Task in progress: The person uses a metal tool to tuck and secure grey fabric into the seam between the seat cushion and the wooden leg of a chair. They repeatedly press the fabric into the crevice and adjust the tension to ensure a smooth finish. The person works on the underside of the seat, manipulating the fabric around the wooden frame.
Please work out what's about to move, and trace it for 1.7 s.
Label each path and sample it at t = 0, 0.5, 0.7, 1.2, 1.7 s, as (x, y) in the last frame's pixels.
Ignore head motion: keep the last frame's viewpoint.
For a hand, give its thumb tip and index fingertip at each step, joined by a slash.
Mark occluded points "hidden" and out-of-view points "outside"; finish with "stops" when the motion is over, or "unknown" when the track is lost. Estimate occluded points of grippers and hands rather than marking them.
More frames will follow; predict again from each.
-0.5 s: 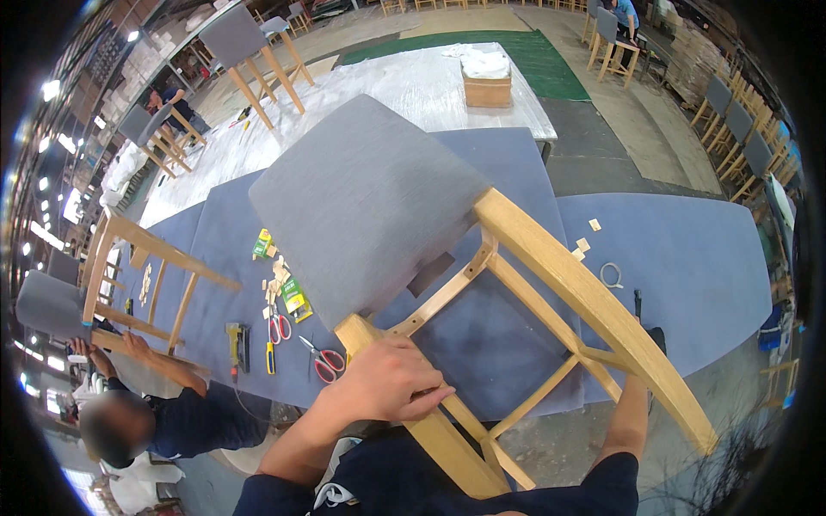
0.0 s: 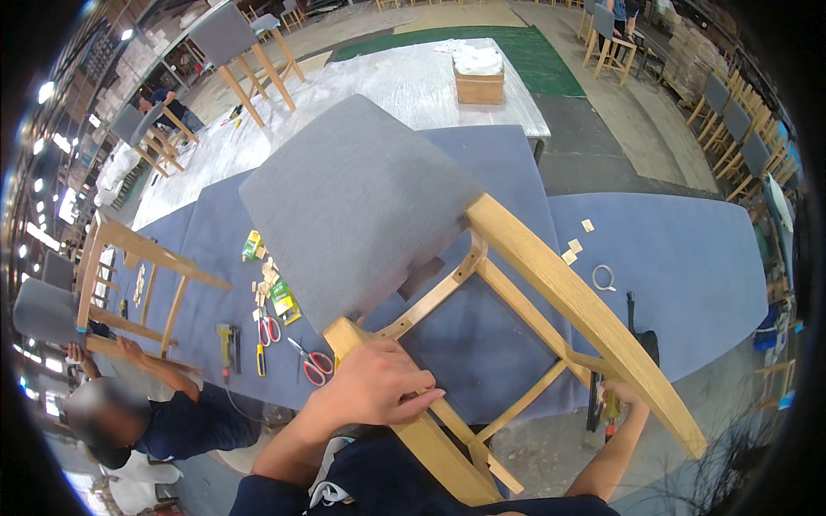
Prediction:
yellow and black staple gun: (603, 404) (512, 385) (477, 358) (482, 347) (481, 346)
left hand: (438, 392)/(416, 392) (430, 265)/(428, 252) (409, 157)/(396, 133) (456, 227)/(467, 180) (461, 206)/(457, 163)
right hand: (601, 389)/(607, 383) (512, 398)/(516, 385) (478, 369)/(486, 356) (484, 362)/(493, 350) (485, 360)/(493, 350)

